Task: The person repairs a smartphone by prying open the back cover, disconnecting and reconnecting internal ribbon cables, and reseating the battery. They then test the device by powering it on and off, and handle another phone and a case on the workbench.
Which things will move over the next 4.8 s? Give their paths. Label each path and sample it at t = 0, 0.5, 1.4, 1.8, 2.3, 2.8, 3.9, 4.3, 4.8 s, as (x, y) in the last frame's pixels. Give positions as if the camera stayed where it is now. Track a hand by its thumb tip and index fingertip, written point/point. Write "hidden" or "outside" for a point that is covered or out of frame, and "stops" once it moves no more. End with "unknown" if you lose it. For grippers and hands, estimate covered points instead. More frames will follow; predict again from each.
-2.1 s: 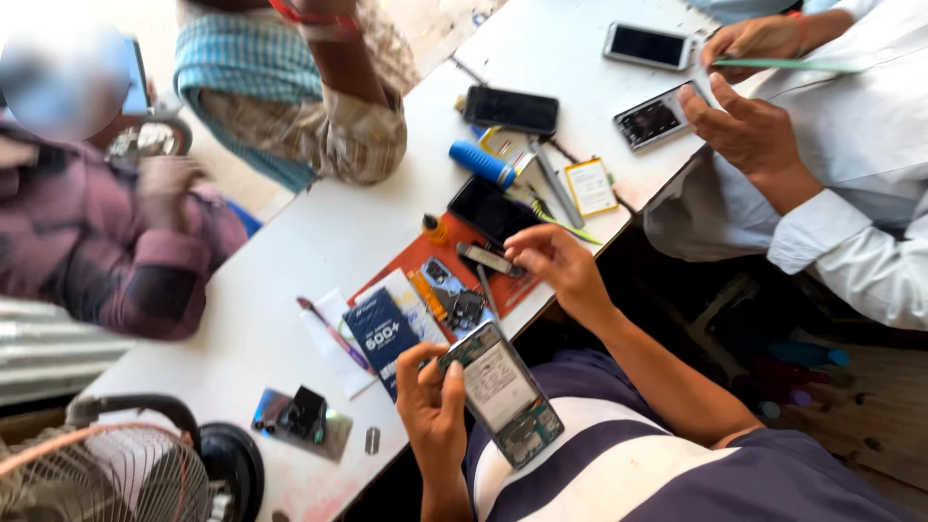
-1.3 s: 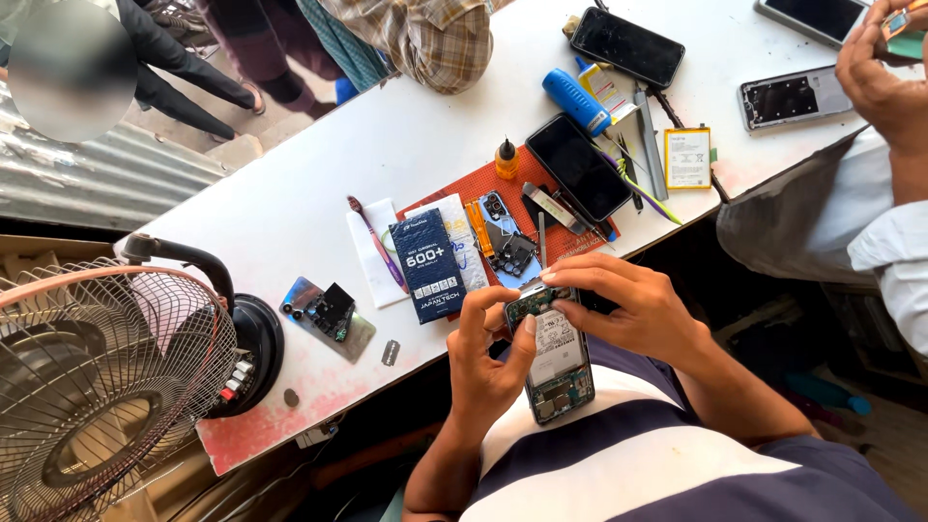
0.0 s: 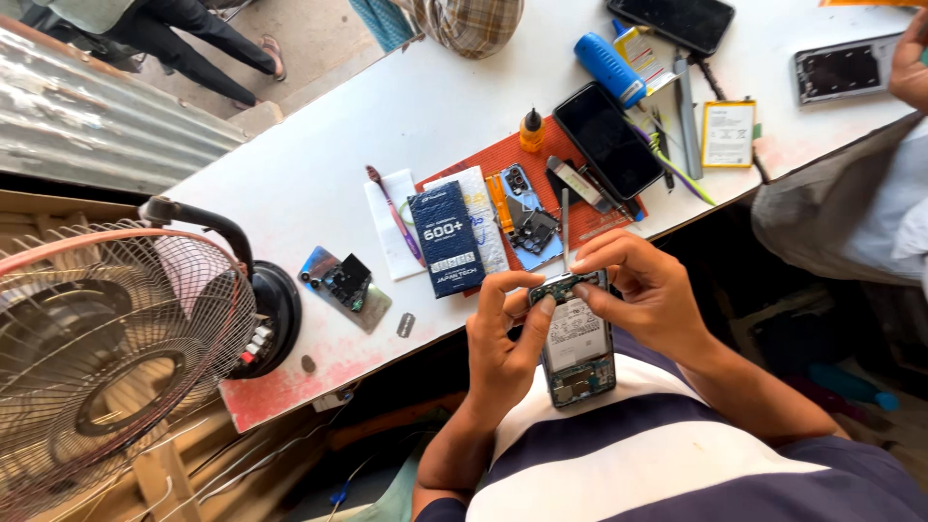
left hand: (548, 302)/(538, 282) (543, 313)/(536, 285) (540, 309)/(535, 286) (548, 309)/(535, 288) (549, 313)/(534, 291) (554, 310)/(534, 295) (566, 324)/(547, 295) stops
right hand: (581, 295)/(581, 268) (580, 305)/(583, 280) (639, 263)/(642, 224) (580, 308)/(584, 267) (587, 304)/(585, 274) (579, 306)/(583, 283) (588, 313)/(595, 285) (583, 314)/(590, 293) (582, 309)/(586, 290)

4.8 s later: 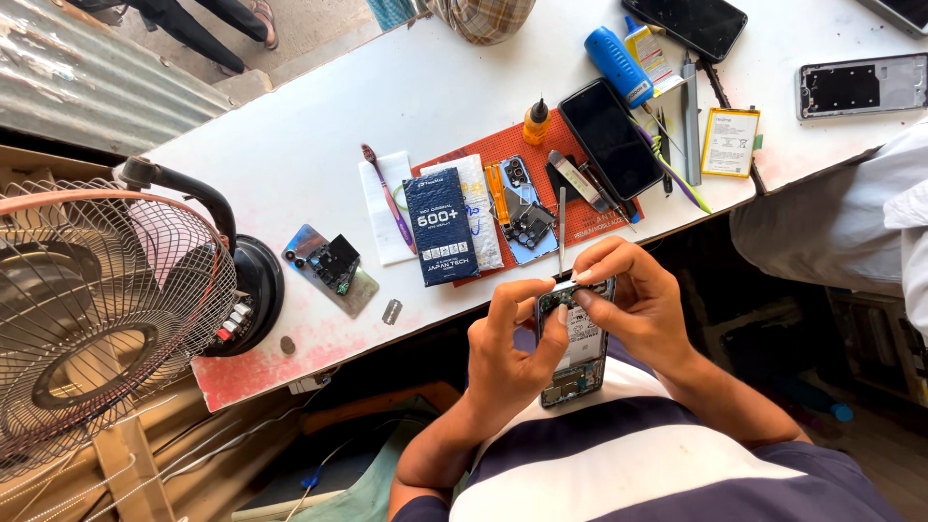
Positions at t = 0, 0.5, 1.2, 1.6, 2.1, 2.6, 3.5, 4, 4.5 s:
left hand: (563, 311)/(545, 282) (540, 305)/(538, 277) (540, 311)/(539, 275) unknown

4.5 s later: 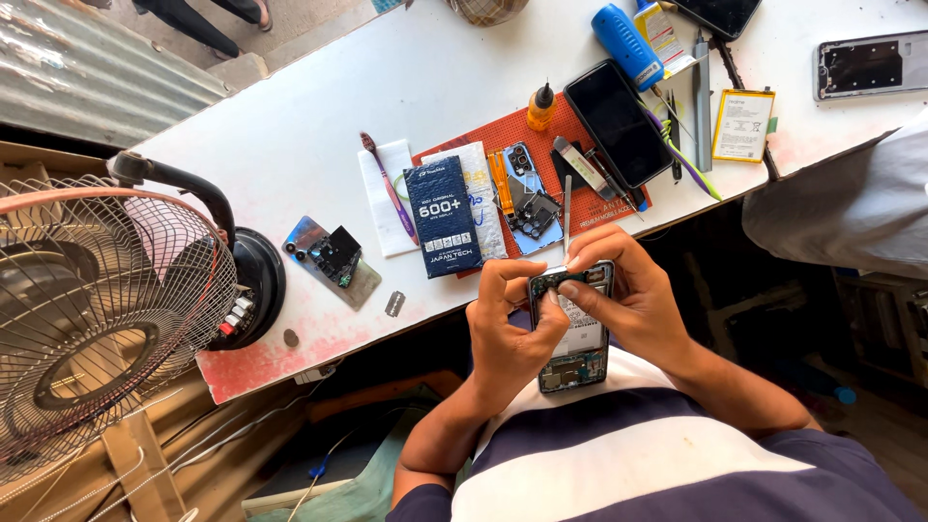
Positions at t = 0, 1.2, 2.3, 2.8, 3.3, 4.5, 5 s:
left hand: (555, 292)/(536, 265) (561, 291)/(540, 266) (557, 287)/(536, 266) (551, 291)/(543, 262) (556, 292)/(538, 262) (535, 298)/(539, 253) (530, 292)/(538, 250)

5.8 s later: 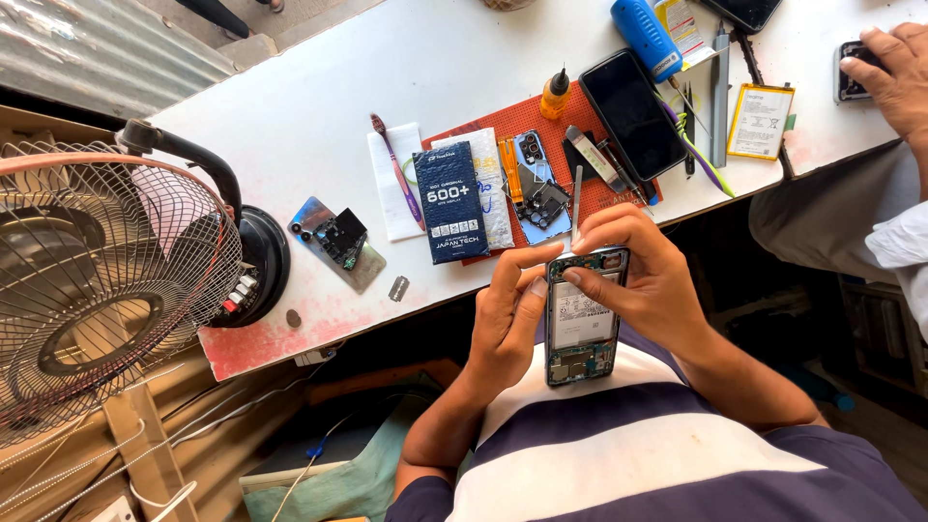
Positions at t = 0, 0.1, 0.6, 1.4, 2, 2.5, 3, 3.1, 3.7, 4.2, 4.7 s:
left hand: (538, 285)/(556, 248) (538, 284)/(555, 249) (539, 284)/(554, 247) (555, 285)/(557, 249) (557, 286)/(560, 249) (561, 281)/(560, 249) stops
right hand: (571, 280)/(581, 249) (569, 282)/(578, 257) (565, 288)/(572, 276) (568, 284)/(580, 262) (570, 279)/(583, 257) (572, 280)/(584, 259) stops

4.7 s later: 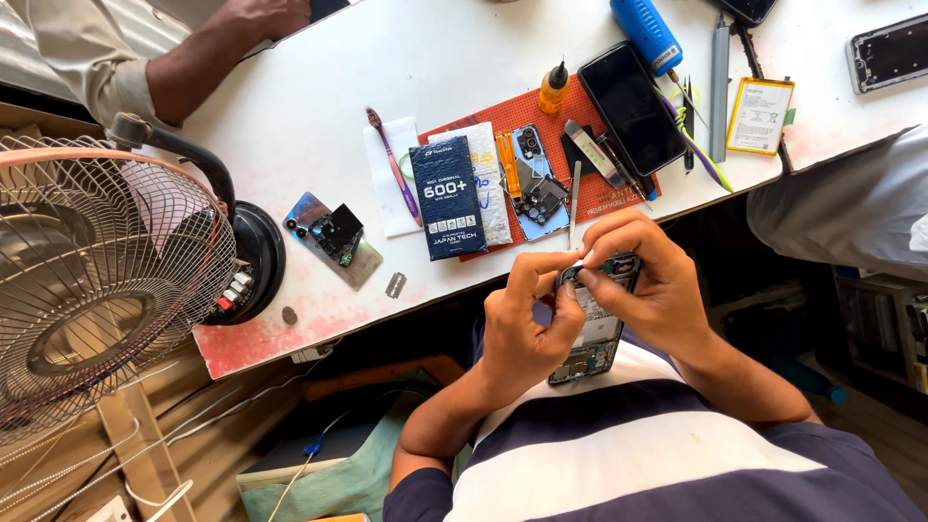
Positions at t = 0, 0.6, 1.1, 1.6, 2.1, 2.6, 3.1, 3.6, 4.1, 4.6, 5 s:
left hand: (570, 284)/(569, 252) (571, 283)/(569, 251) (570, 285)/(568, 252) (570, 287)/(567, 254) (568, 287)/(566, 254) (567, 286)/(561, 252) (568, 291)/(567, 252) (552, 295)/(562, 250) (541, 288)/(554, 253) (547, 290)/(552, 248) (551, 291)/(552, 248)
right hand: (583, 278)/(594, 262) (578, 280)/(593, 262) (581, 282)/(593, 263) (578, 286)/(591, 264) (578, 286)/(591, 265) (588, 279)/(594, 262) (580, 286)/(594, 262) (581, 282)/(595, 259) (585, 278)/(588, 261) (571, 280)/(565, 265) (567, 286)/(562, 268)

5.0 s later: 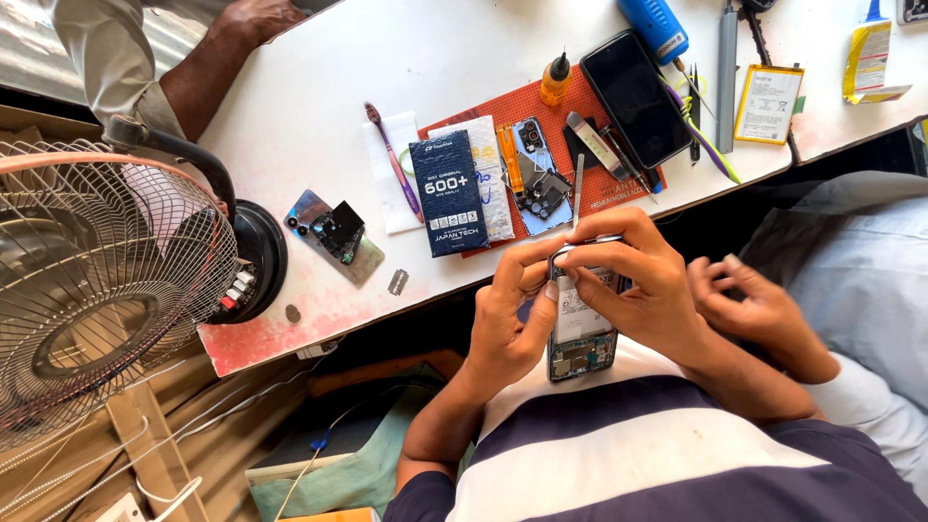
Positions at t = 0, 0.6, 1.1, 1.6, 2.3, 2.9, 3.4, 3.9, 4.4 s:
opened smartphone with exposed battery: (584, 313) (586, 312) (587, 314) (586, 315) (595, 319) (597, 324) (596, 331) stops
left hand: (556, 282)/(556, 238) (559, 282)/(557, 240) (564, 283)/(562, 241) (564, 291)/(565, 244) (561, 295)/(573, 248) (565, 293)/(579, 253) (569, 291)/(583, 256) (576, 292)/(589, 261) (578, 293)/(592, 264)
right hand: (572, 276)/(566, 258) (573, 275)/(579, 261) (575, 275)/(581, 261) (579, 277)/(581, 261) (582, 286)/(585, 271) (583, 291)/(591, 275) (597, 292)/(606, 276) (598, 301)/(594, 288) (594, 296)/(612, 275)

